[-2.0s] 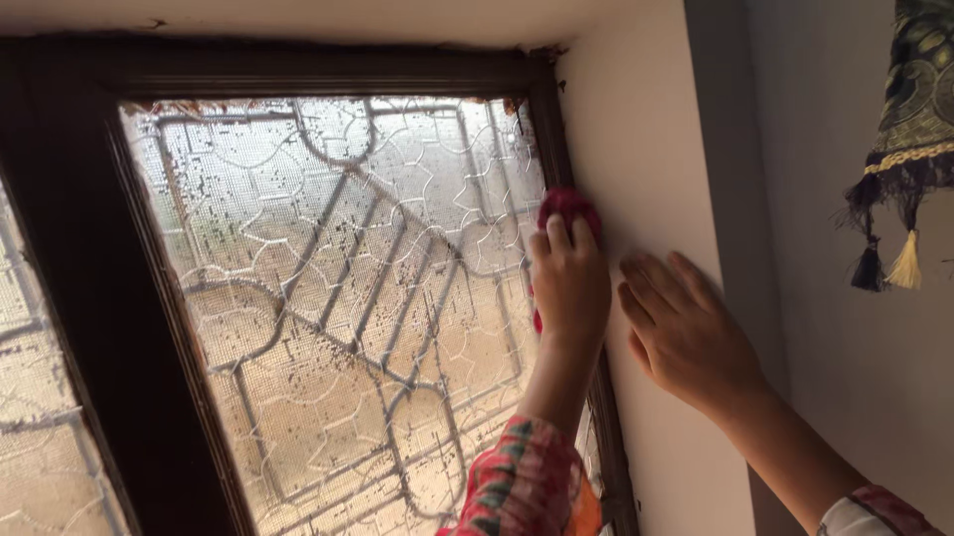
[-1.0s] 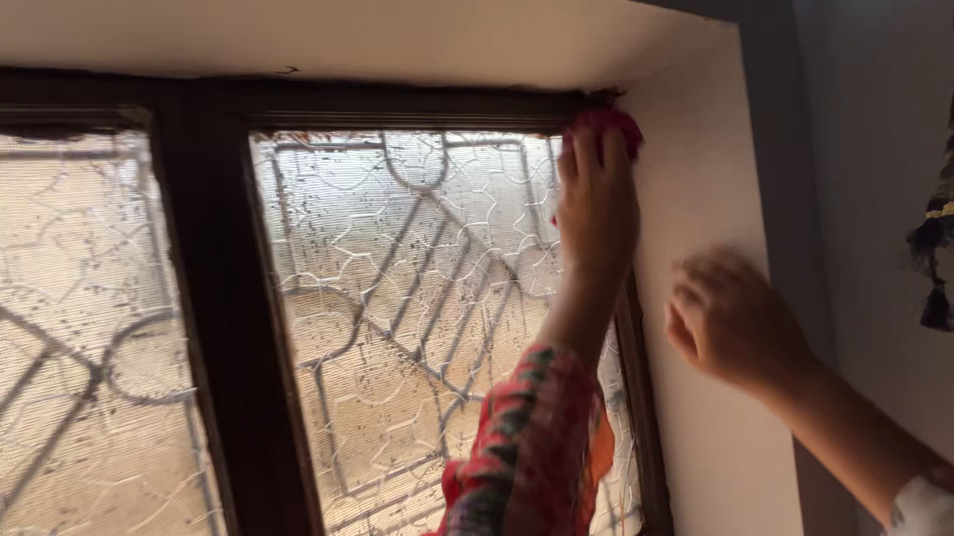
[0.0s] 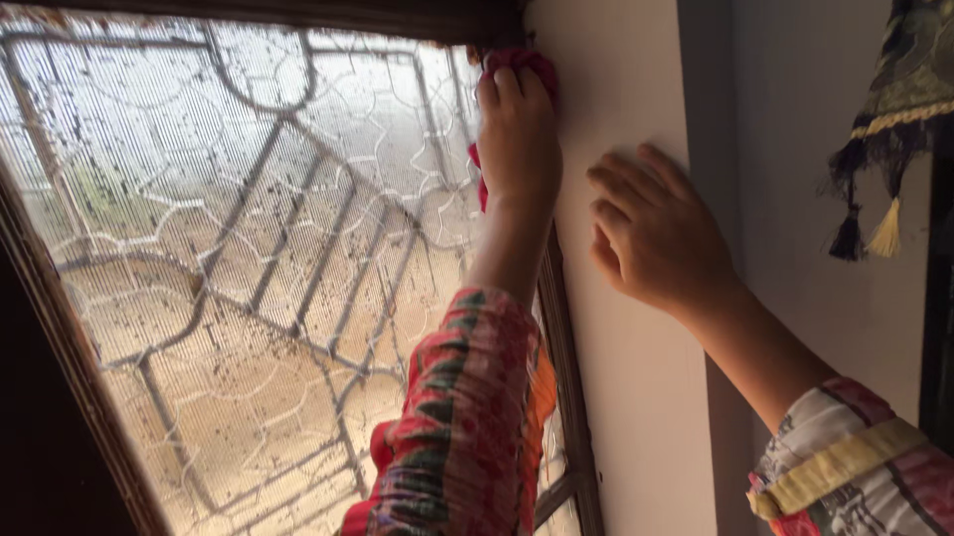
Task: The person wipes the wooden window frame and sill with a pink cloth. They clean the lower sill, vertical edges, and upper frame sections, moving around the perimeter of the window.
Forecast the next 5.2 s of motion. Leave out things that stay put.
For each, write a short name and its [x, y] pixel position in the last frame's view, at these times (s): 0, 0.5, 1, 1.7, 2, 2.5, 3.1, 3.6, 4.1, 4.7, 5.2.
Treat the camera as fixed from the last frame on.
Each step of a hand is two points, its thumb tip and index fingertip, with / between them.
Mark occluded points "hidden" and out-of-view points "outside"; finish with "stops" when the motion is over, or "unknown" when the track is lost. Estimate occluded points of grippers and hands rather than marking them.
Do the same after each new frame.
pink cloth: [514, 83] [548, 265] [577, 402] [491, 53] [513, 145] [550, 358] [547, 441] [554, 488] [548, 518] [584, 498] outside
left hand: [525, 120]/[524, 84] [563, 298]/[551, 254] [590, 414]/[574, 389] [528, 75]/[523, 51] [550, 164]/[538, 129] [580, 376]/[573, 337] [581, 465]/[573, 431] [584, 495]/[575, 471] [540, 533]/[537, 524] outside outside
right hand: [594, 230]/[602, 214] [608, 321]/[610, 296] [608, 352]/[612, 324] [604, 357]/[605, 318] [605, 362]/[604, 318] [613, 390]/[617, 363] [622, 429]/[622, 407] [622, 430]/[622, 408] [621, 444]/[611, 423] [576, 515]/[580, 479] outside

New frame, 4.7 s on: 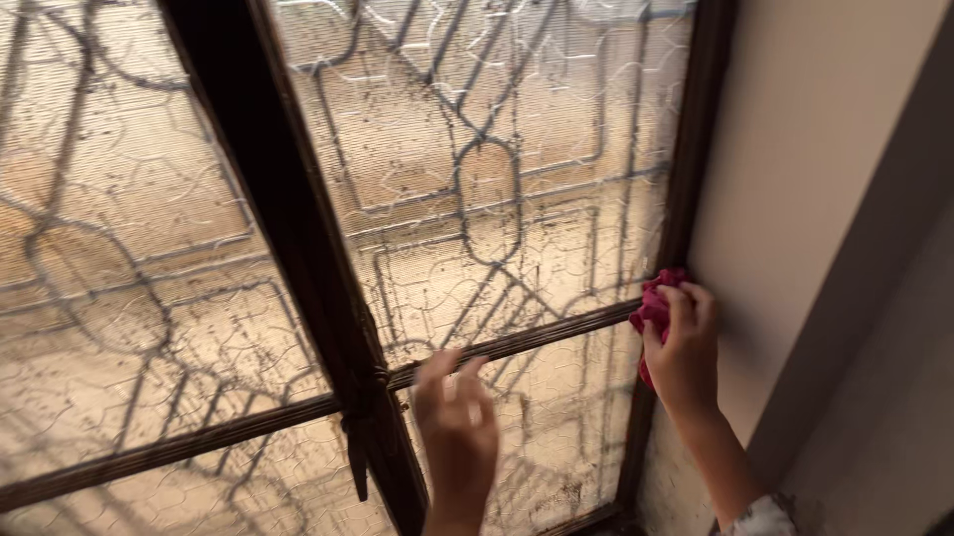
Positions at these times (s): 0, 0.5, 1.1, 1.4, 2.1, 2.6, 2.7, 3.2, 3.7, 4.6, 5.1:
pink cloth: [657, 308] [585, 339] [457, 372] [558, 349] [466, 371] [449, 374] [463, 365] [458, 361] [409, 376] [406, 407] [453, 419]
left hand: [478, 386]/[479, 363] [423, 418]/[392, 370] [410, 425]/[384, 374] [413, 427]/[383, 374] [388, 430]/[342, 392] [381, 438]/[341, 395] stops
right hand: [644, 320]/[660, 291] [583, 357]/[573, 328] [441, 393]/[437, 368] [545, 358]/[545, 332] [444, 383]/[439, 356] [425, 401]/[425, 369] [451, 394]/[445, 359] [449, 388]/[450, 378] [408, 392]/[405, 360] [393, 392]/[386, 373] [408, 391]/[397, 364]

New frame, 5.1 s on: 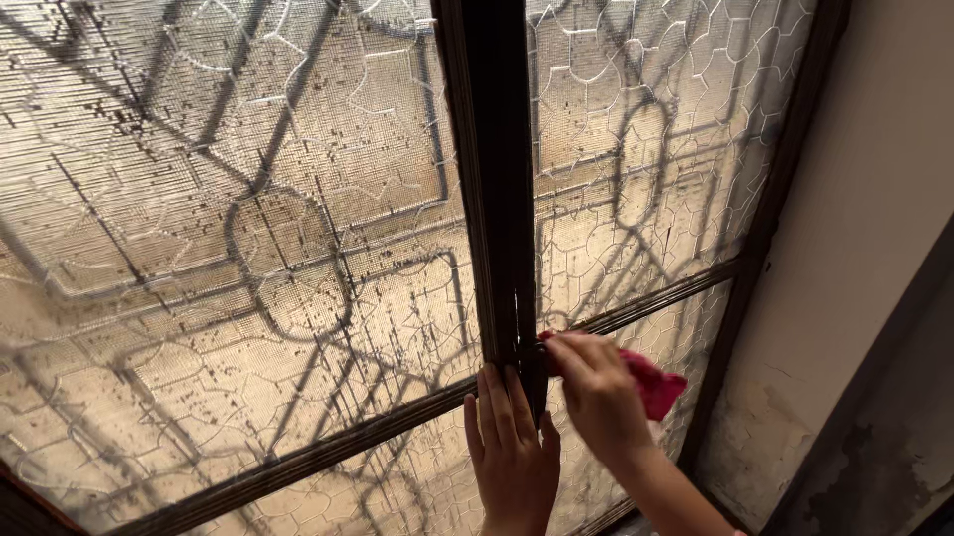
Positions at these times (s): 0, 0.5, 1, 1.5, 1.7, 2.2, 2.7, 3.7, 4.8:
pink cloth: [626, 380] [533, 386] [528, 391] [550, 335] [594, 329] [615, 320] [573, 258] outside outside
left hand: [543, 411]/[506, 372] [520, 406]/[475, 371] [519, 414]/[472, 372] [533, 414]/[504, 373] [534, 417]/[509, 371] [536, 414]/[513, 369] [531, 336]/[501, 307] outside outside
right hand: [565, 360]/[552, 334] [538, 411]/[527, 375] [518, 403]/[523, 370] [555, 353]/[548, 322] [589, 348]/[588, 327] [603, 339]/[605, 314] [536, 292]/[516, 252] outside outside

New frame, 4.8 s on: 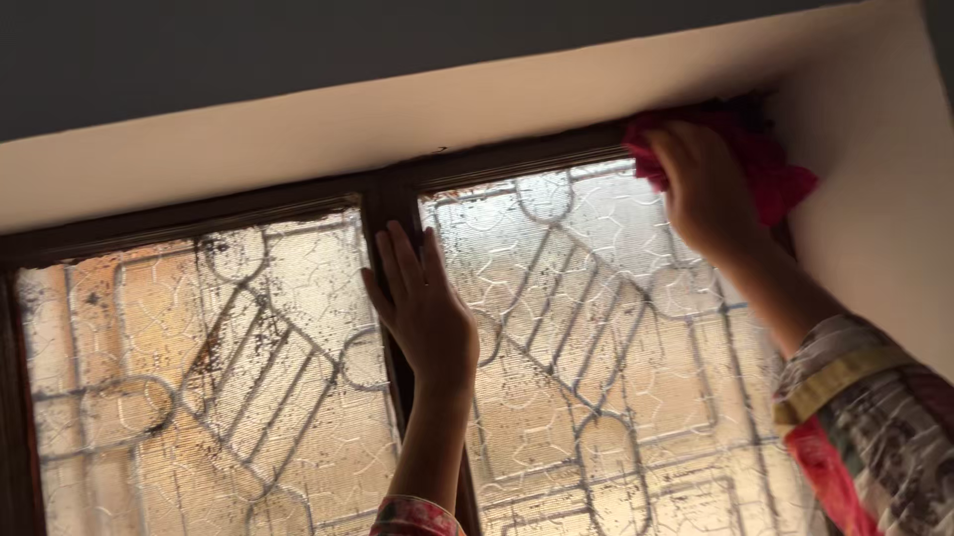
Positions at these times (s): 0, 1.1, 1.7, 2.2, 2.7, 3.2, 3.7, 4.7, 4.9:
pink cloth: [730, 164] [711, 173] [740, 154] [751, 153] [718, 161] [743, 165] [741, 184] [744, 150] [733, 152]
left hand: [438, 282]/[425, 232] [460, 277]/[428, 242] stops
right hand: [668, 171]/[652, 136] [640, 185]/[637, 140] [736, 144]/[758, 121] [764, 136]/[783, 108] [723, 138]/[738, 122] [698, 161]/[718, 109] [683, 169]/[706, 129] [727, 124]/[746, 106] [720, 132]/[741, 106]

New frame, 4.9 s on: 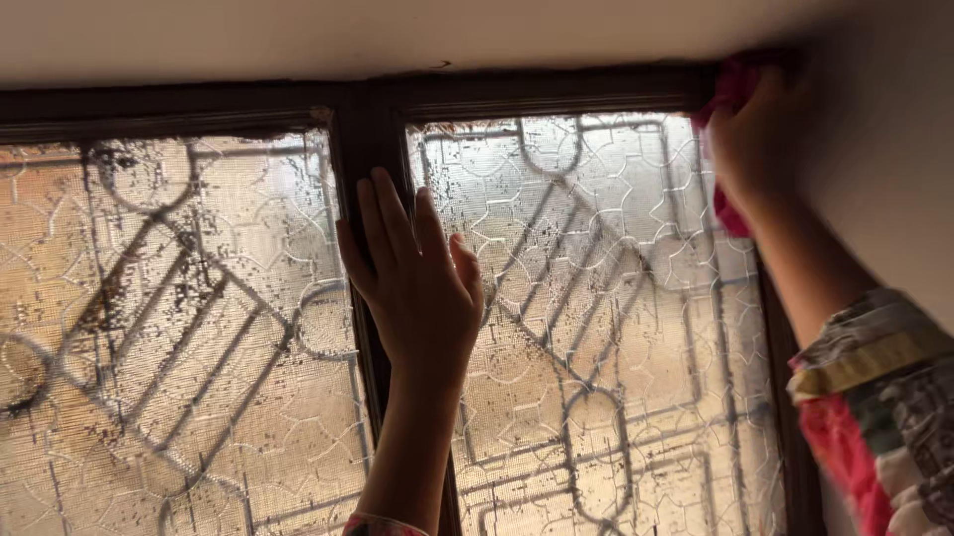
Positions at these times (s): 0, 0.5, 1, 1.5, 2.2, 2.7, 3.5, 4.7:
pink cloth: [736, 127] [519, 155] [487, 180] [506, 174] [734, 135] [606, 182] [681, 154] [465, 186]
left hand: [449, 236]/[415, 194] [451, 242]/[375, 181] [440, 255]/[357, 188] [473, 236]/[417, 180] [456, 250]/[426, 199] [473, 242]/[426, 199] [451, 255]/[425, 207] [427, 284]/[388, 220]
right hand: [727, 103]/[752, 77] [460, 153]/[475, 91] [439, 207]/[409, 159] [448, 208]/[427, 146] [710, 174]/[731, 124] [558, 175]/[559, 130] [634, 185]/[636, 123] [412, 189]/[422, 132]

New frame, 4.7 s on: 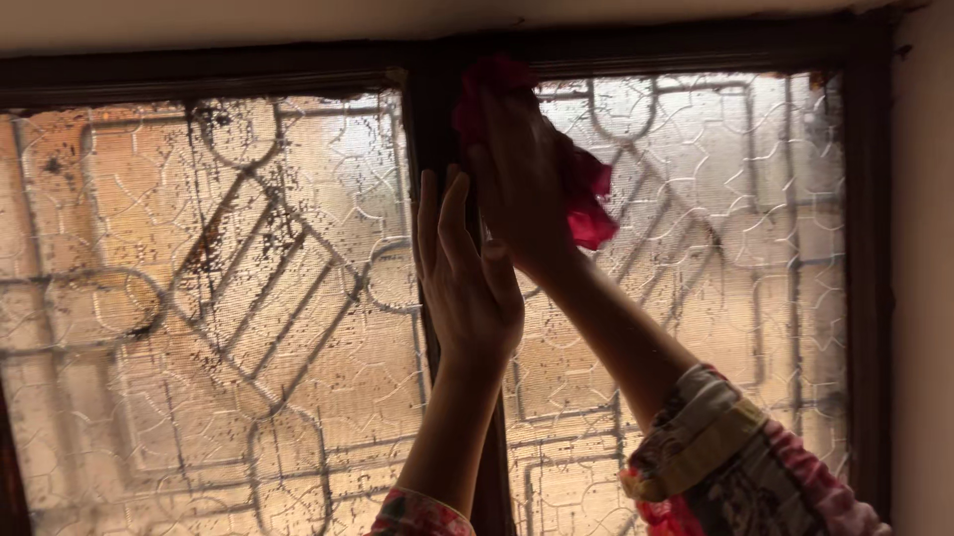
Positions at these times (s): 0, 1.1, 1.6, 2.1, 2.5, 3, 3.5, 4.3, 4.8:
pink cloth: [534, 149] [584, 133] [811, 134] [851, 179] [847, 277] [834, 242] [669, 280] [716, 234] [529, 163]
left hand: [497, 242]/[459, 180] [531, 238]/[506, 186] [520, 247]/[505, 199] [522, 247]/[505, 199] [522, 246]/[502, 204] [524, 245]/[504, 202] [555, 257]/[506, 207] [561, 276]/[499, 205] [520, 297]/[460, 213]
right hand: [480, 151]/[493, 93] [517, 162]/[503, 99] [736, 141]/[758, 81] [794, 175]/[838, 126] [799, 270]/[832, 223] [785, 224]/[809, 180] [620, 288]/[603, 261] [660, 229]/[677, 176] [469, 152]/[482, 90]

